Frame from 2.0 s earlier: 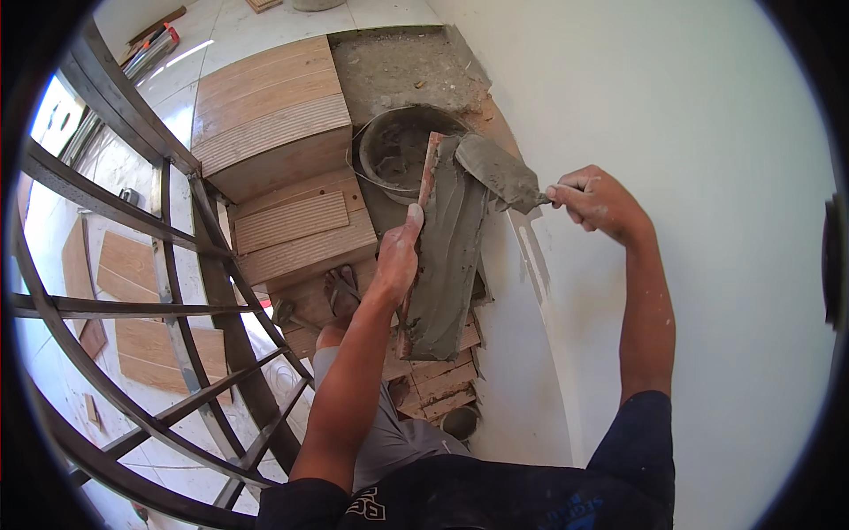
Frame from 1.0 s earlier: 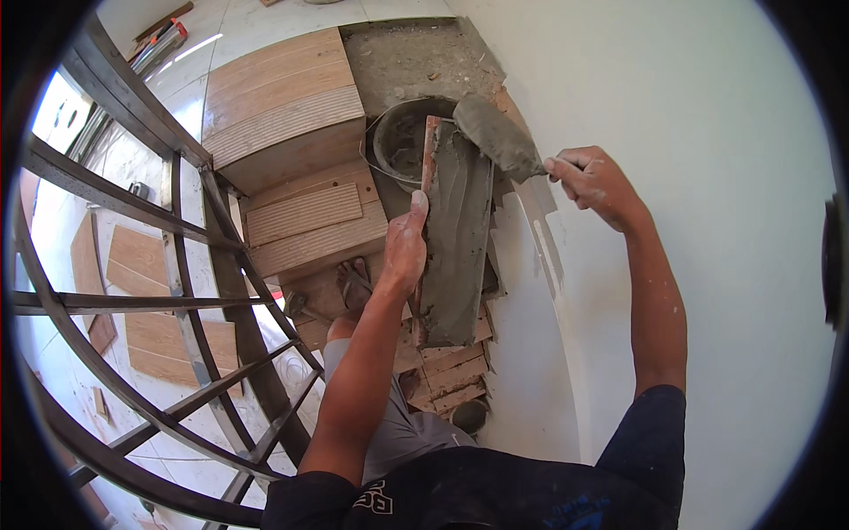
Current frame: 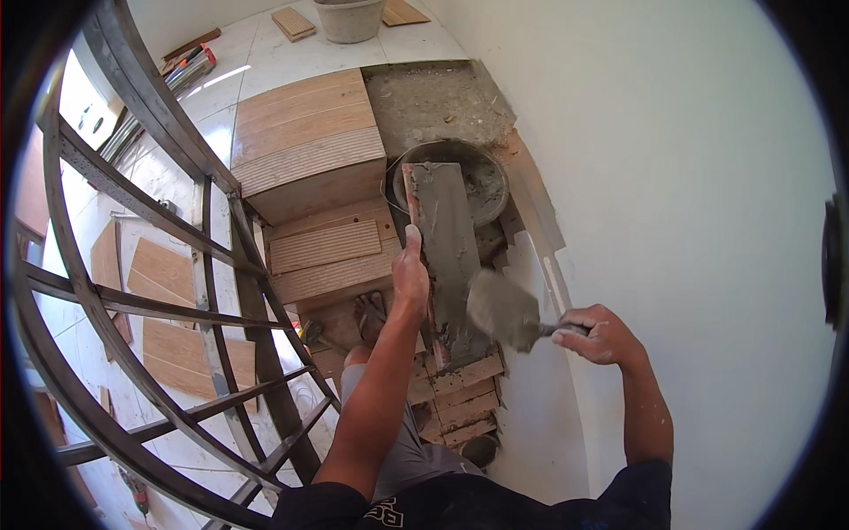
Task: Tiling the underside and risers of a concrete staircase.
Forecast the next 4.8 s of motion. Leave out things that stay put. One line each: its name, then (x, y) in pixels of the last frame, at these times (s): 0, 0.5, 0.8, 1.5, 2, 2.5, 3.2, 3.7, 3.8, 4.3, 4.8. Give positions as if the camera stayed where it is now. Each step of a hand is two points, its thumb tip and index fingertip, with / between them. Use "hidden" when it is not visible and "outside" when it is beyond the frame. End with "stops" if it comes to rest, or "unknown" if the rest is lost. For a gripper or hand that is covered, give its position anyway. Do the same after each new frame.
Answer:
ribbed beige tile: (447, 260) (401, 255) (398, 254) (455, 319) (453, 355) (456, 329) (462, 323) stops
wooden-handled trowel: (517, 318) (483, 198) (455, 193) (493, 193) stops
left hand: (407, 224)/(433, 240) (359, 224)/(380, 235) (351, 226)/(377, 229) (425, 299)/(466, 300) (465, 345)/(453, 339) (476, 338)/(467, 315) (477, 337)/(480, 313) stops
right hand: (557, 339)/(564, 337) (494, 230)/(506, 221) (474, 210)/(480, 199) (552, 390)/(554, 386) (550, 372)/(565, 353) (550, 376)/(565, 361) (557, 378)/(568, 368) stops

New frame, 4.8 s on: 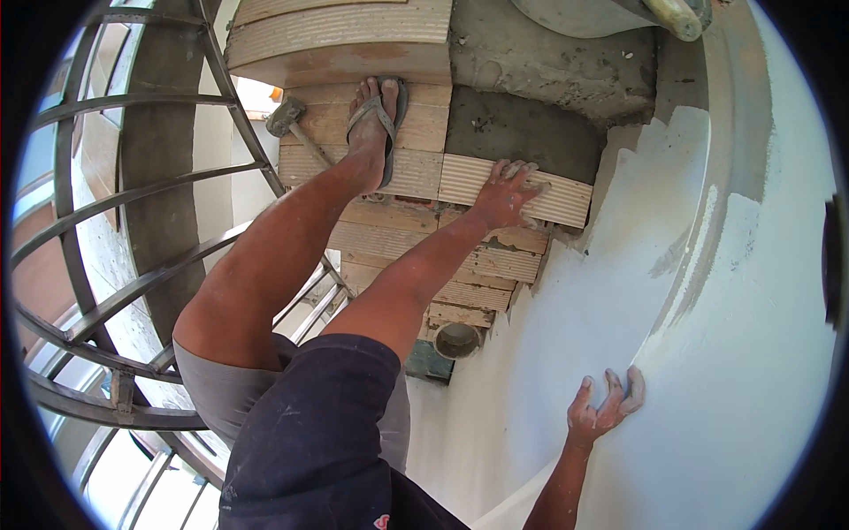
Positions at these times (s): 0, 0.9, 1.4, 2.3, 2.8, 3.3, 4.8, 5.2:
rubber mallet: (296, 129) (288, 109) (405, 147) (547, 241) (529, 210) (501, 213) (490, 210) (503, 211)
left hand: (530, 221)/(546, 186) (305, 120)/(286, 121) (411, 161)/(406, 150) (441, 207)/(456, 166) (438, 208)/(449, 168) (444, 207)/(449, 167) stops
right hand: (592, 378)/(612, 375) (598, 369)/(619, 368) (388, 265)/(424, 239) (512, 275)/(503, 278) (499, 243)/(503, 247) (469, 244)/(479, 246) (470, 249)/(478, 255) (477, 245)/(485, 253)

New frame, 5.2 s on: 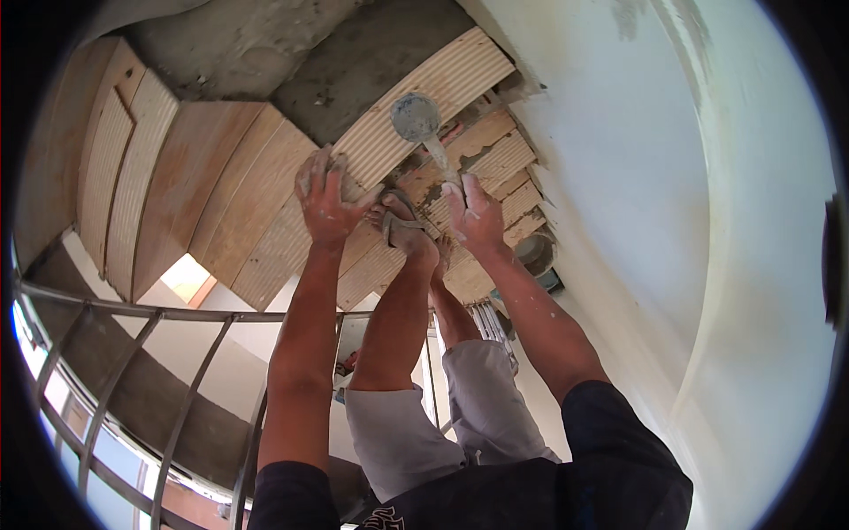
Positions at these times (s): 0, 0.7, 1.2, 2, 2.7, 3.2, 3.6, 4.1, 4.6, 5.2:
rubber mallet: (428, 136) (435, 111) (441, 123) (412, 156) (410, 153) (404, 159) (414, 180) (407, 166) (404, 161) (396, 144)
right hand: (444, 188)/(459, 186) (449, 163)/(467, 162) (450, 175)/(461, 175) (436, 201)/(448, 195) (435, 198)/(447, 192) (431, 203)/(441, 194) (436, 217)/(446, 210) (433, 209)/(443, 207) (422, 207)/(434, 208) (415, 190)/(428, 196)

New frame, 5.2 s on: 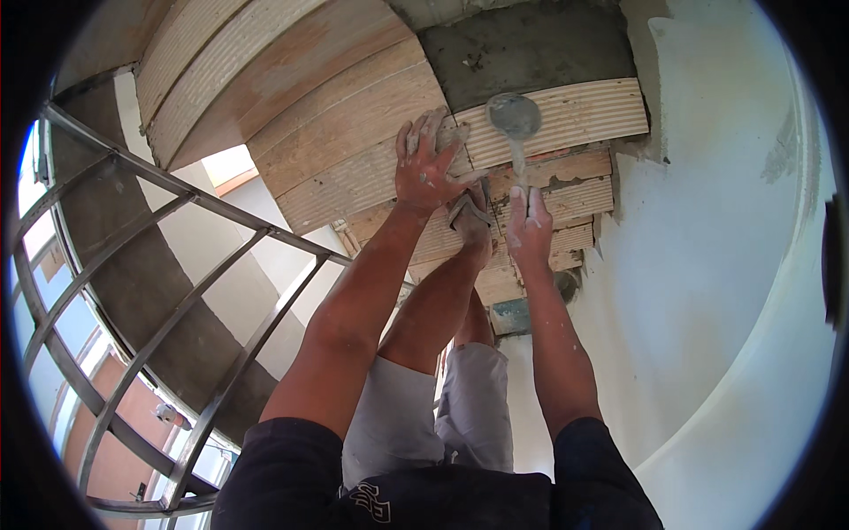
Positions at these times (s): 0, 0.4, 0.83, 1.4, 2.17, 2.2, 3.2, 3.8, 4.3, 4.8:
rubber mallet: (516, 139) (593, 189) (533, 235) (512, 206) (548, 211) (552, 212) (597, 178) (554, 144) (556, 145) (559, 226)
right hand: (516, 190)/(521, 200) (559, 232)/(534, 237) (533, 241)/(520, 231) (510, 216)/(494, 212) (531, 225)/(506, 222) (535, 229)/(511, 227) (585, 198)/(560, 193) (539, 200)/(528, 204) (540, 196)/(524, 204) (556, 218)/(535, 209)

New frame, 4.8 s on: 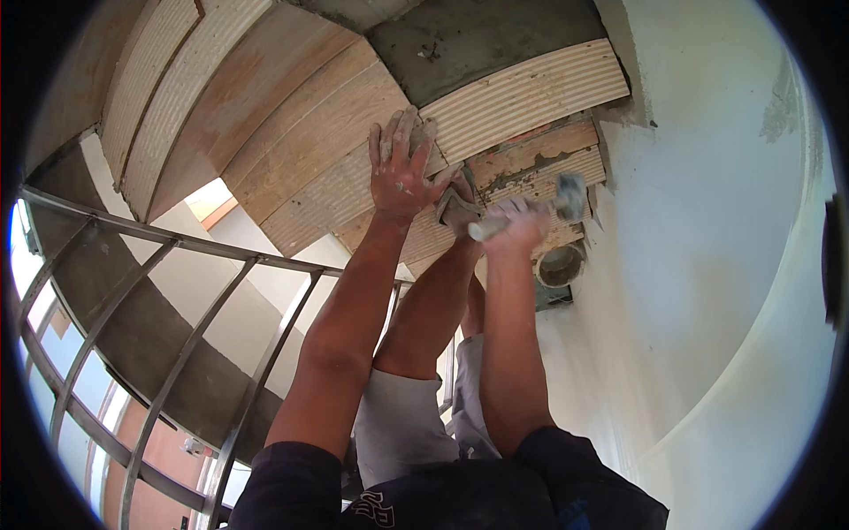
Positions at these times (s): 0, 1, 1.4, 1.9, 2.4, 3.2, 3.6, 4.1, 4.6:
rubber mallet: (549, 207) (553, 129) (554, 185) (479, 210) (559, 185) (551, 137) (545, 131) (543, 130) (561, 107)
left hand: (454, 166)/(434, 125) (454, 167)/(434, 126) (453, 169)/(435, 126) (453, 164)/(428, 120) (455, 165)/(430, 124) (456, 166)/(432, 125) (450, 164)/(430, 125) (470, 159)/(449, 105) (499, 138)/(502, 86)
right hand: (545, 199)/(522, 193) (537, 182)/(513, 189) (531, 227)/(504, 229) (470, 217)/(448, 217) (523, 230)/(505, 237) (537, 195)/(517, 203) (530, 188)/(526, 198) (519, 193)/(525, 198) (542, 175)/(557, 182)

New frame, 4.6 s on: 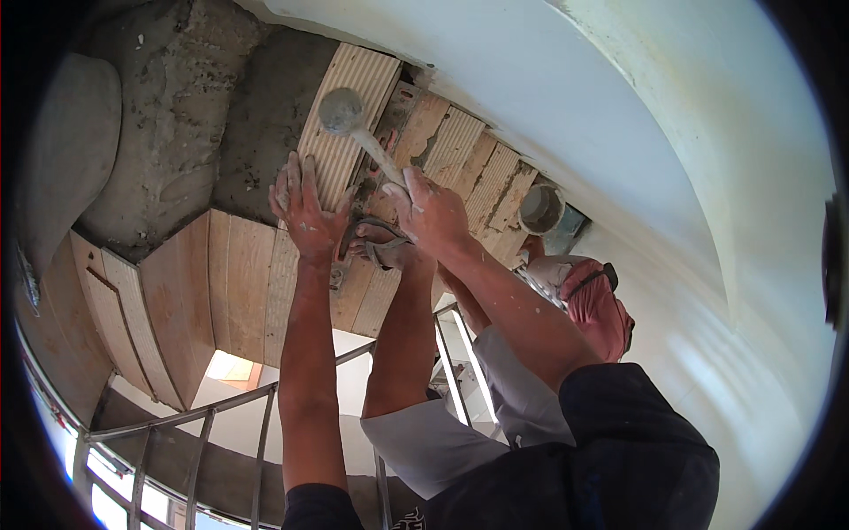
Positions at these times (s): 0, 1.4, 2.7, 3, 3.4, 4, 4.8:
rubber mallet: (358, 130) (363, 106) (372, 162) (358, 172) (383, 153) (370, 130) (373, 136)
left hand: (348, 190)/(310, 158) (352, 191)/(328, 159) (345, 234)/(289, 213) (346, 237)/(294, 214) (353, 213)/(294, 188) (368, 168)/(317, 138) unknown
right hand: (390, 192)/(409, 184) (396, 161)/(412, 151) (395, 194)/(410, 193) (375, 196)/(393, 193) (400, 183)/(412, 194) (388, 156)/(401, 163) (392, 163)/(403, 171)

